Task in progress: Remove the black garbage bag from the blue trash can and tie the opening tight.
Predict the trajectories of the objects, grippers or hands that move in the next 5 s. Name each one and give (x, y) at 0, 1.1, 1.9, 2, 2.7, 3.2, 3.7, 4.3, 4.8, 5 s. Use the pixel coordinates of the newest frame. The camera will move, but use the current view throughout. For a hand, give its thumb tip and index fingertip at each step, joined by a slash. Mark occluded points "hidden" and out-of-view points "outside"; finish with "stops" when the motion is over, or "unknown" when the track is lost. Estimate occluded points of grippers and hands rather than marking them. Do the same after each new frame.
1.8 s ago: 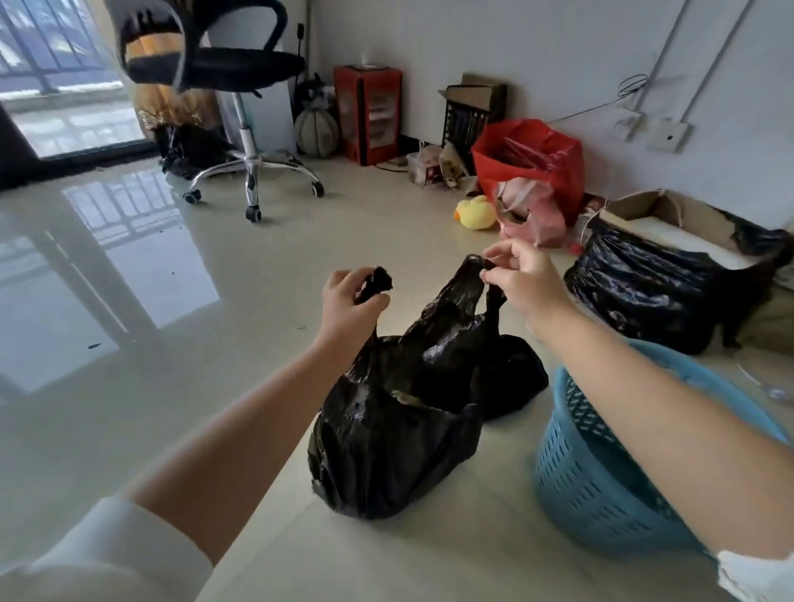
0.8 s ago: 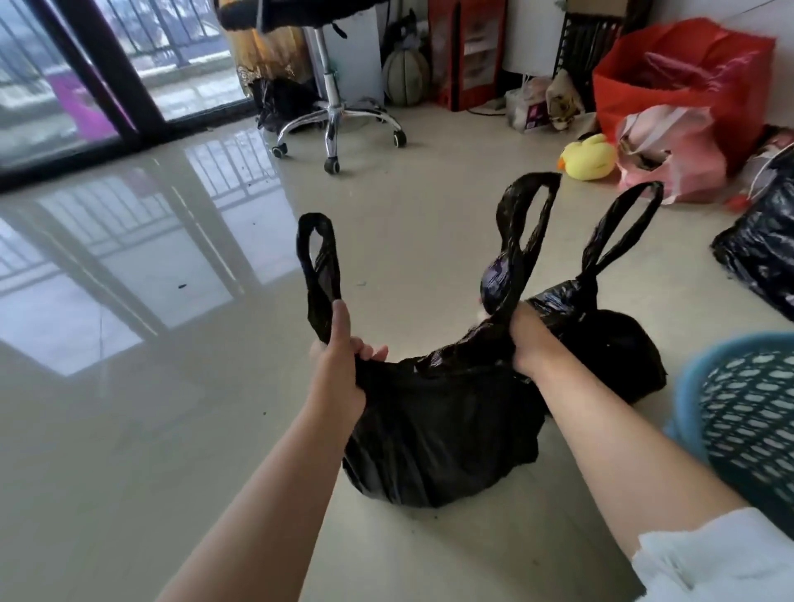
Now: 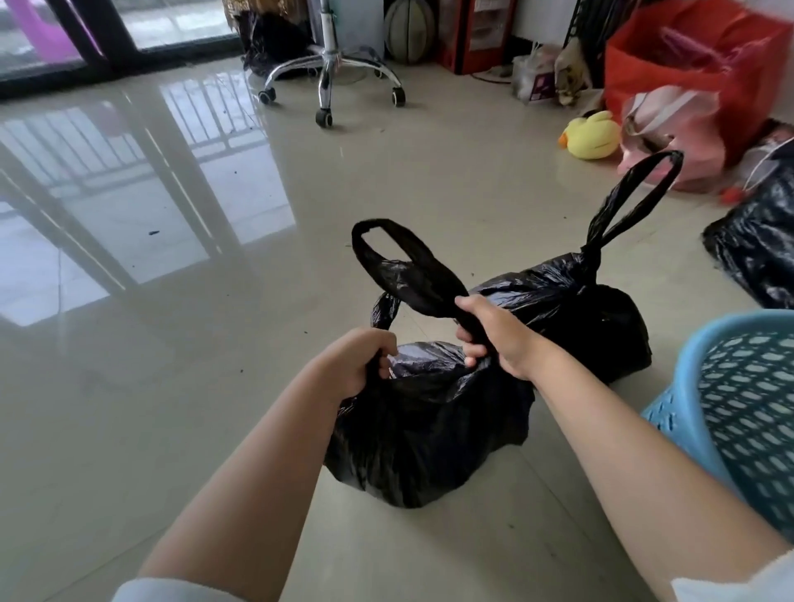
black garbage bag: (424, 425) (415, 421) (421, 404) (421, 402) (427, 403) (435, 396) (436, 402) (423, 423) (429, 428) (414, 433)
left hand: (390, 357)/(384, 351) (412, 360)/(408, 358) (365, 314)/(387, 294) (372, 315)/(393, 294) (373, 310)/(372, 315) (359, 267)/(383, 287) (347, 352)/(328, 385) (312, 418)/(318, 392) (346, 330)/(363, 336) (376, 306)/(386, 324)
right hand: (446, 302)/(460, 317) (444, 331)/(440, 338) (423, 349)/(425, 335) (427, 344)/(429, 336) (429, 310)/(424, 303) (489, 234)/(499, 244) (482, 356)/(530, 371) (456, 391)/(489, 385) (486, 390)/(491, 396) (476, 384)/(473, 388)

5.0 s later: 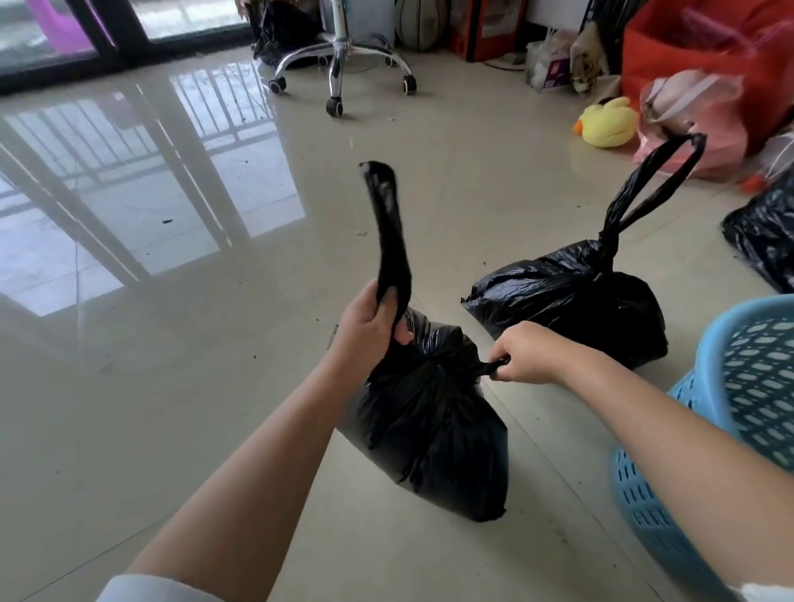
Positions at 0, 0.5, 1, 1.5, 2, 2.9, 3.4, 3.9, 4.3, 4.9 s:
black garbage bag: (428, 416) (395, 439) (396, 438) (406, 434) (424, 455) (427, 412) (462, 422) (447, 446) (453, 443) (459, 445)
left hand: (391, 288)/(402, 306) (431, 389)/(382, 350) (418, 401)/(380, 344) (427, 353)/(411, 371) (420, 341)/(406, 365) (423, 378)/(409, 355) (435, 379)/(440, 348) (387, 343)/(393, 326) (399, 350)/(405, 337) (428, 367)/(428, 360)
right hand: (490, 368)/(487, 373) (518, 307)/(514, 325) (506, 392)/(490, 396) (484, 308)/(475, 286) (488, 350)/(456, 358) (481, 384)/(504, 414) (481, 379)/(428, 351) (438, 372)/(416, 369) (450, 379)/(420, 350) (459, 369)/(425, 359)

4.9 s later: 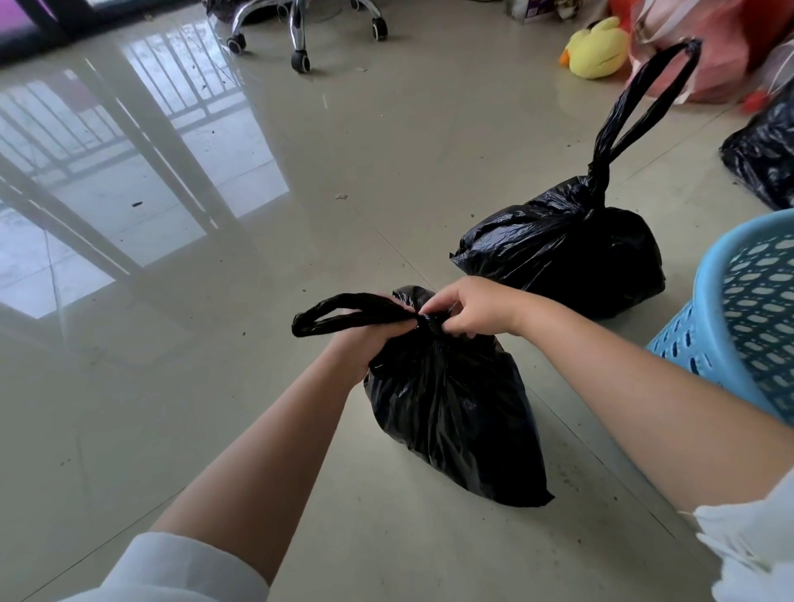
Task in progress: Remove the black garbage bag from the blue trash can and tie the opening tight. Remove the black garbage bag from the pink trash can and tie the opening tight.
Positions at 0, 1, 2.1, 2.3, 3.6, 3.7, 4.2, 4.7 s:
knotted black garbage bag: (567, 251) (567, 251) (609, 225) (619, 180) hidden hidden hidden hidden
left hand: (415, 325)/(414, 318) (360, 335)/(349, 352) (500, 142)/(502, 143) (481, 130)/(483, 142) unknown
right hand: (448, 324)/(413, 318) (464, 348)/(444, 347) (585, 98)/(581, 113) (570, 53)/(566, 67) unknown

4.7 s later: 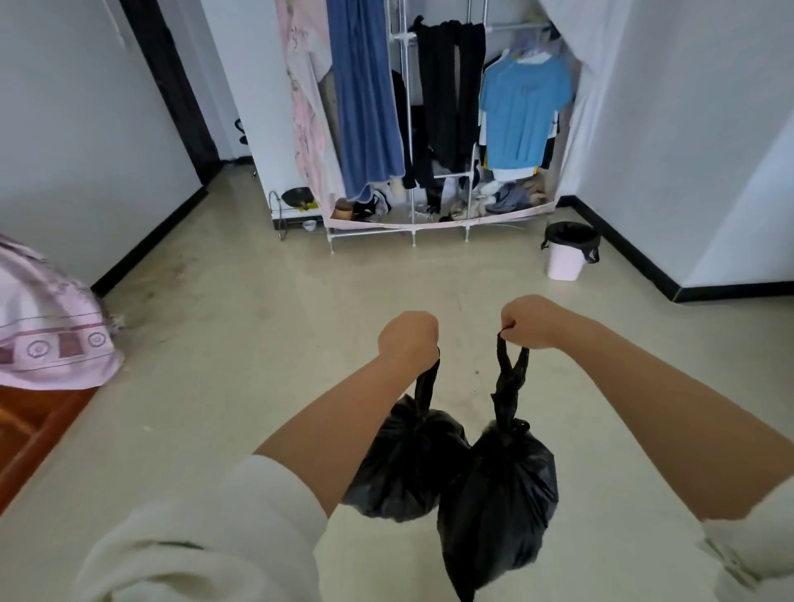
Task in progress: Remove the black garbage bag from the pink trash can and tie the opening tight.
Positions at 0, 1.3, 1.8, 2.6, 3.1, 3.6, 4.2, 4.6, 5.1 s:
black garbage bag: (407, 462) (500, 257) (498, 253) (478, 266) stops
knotted black garbage bag: (499, 503) (544, 225) (526, 237) (511, 253) stops
left hand: (418, 340)/(432, 344) (513, 176)/(516, 180) (500, 191)/(500, 195) (515, 215)/(512, 217) (558, 217)/(554, 220) (586, 239)/(578, 240) (571, 239)/(568, 241) (577, 249)/(570, 248) (569, 239)/(570, 238)
right hand: (504, 328)/(514, 334) (544, 167)/(541, 172) (529, 192)/(526, 196) (532, 210)/(526, 209) (585, 211)/(581, 214) (600, 241)/(594, 240) (578, 238)/(577, 240) (588, 245)/(586, 243) (590, 225)/(588, 227)

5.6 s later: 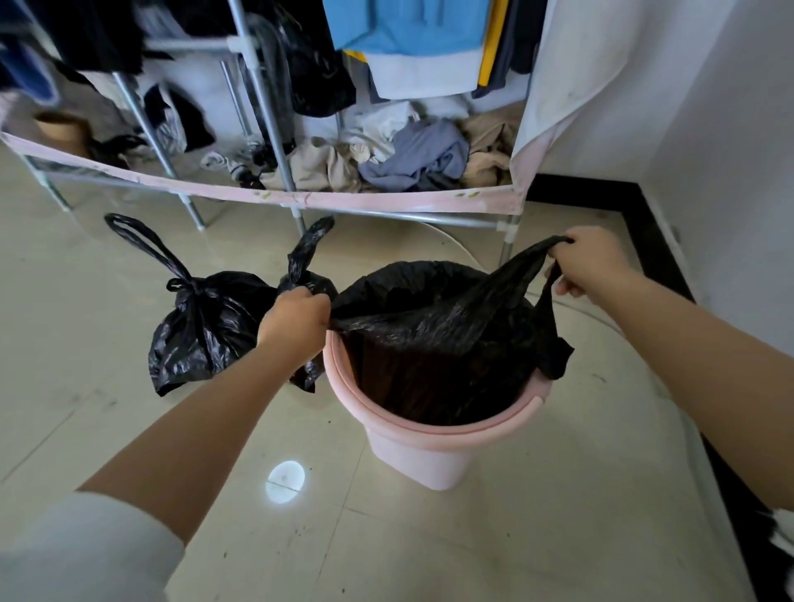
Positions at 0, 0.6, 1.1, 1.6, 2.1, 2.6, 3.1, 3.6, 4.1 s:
black garbage bag with food scraps: (444, 333) (449, 333) (437, 335) (422, 337) (409, 277) (79, 80) outside outside (56, 431)
left hand: (315, 314)/(321, 312) (343, 273)/(356, 278) (358, 275)/(365, 267) (326, 296)/(317, 301) (296, 92)/(298, 33) outside outside outside outside
right hand: (563, 255)/(552, 264) (538, 256)/(535, 260) (516, 216)/(507, 231) (525, 245)/(526, 248) outside unknown

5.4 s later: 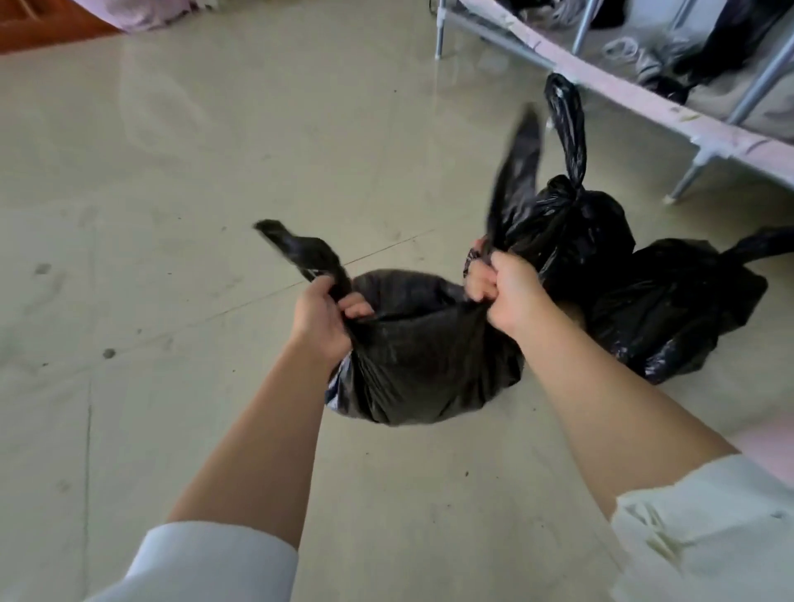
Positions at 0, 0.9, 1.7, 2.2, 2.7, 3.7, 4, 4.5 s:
black garbage bag with food scraps: (422, 350) (421, 384) (427, 385) (437, 380) (433, 368) (437, 384) (442, 353) (431, 382)
left hand: (345, 281)/(345, 291) (399, 324)/(404, 331) (421, 344)/(428, 348) (414, 315)/(426, 306) (401, 304)/(408, 294) (403, 319)/(418, 309) (336, 265)/(349, 260) (320, 352)/(317, 373)
right hand: (480, 251)/(477, 256) (441, 312)/(440, 320) (447, 317)/(443, 314) (464, 372)/(448, 365) (459, 352)/(444, 329) (465, 295)/(458, 284) (506, 222)/(496, 227) (518, 319)/(526, 334)

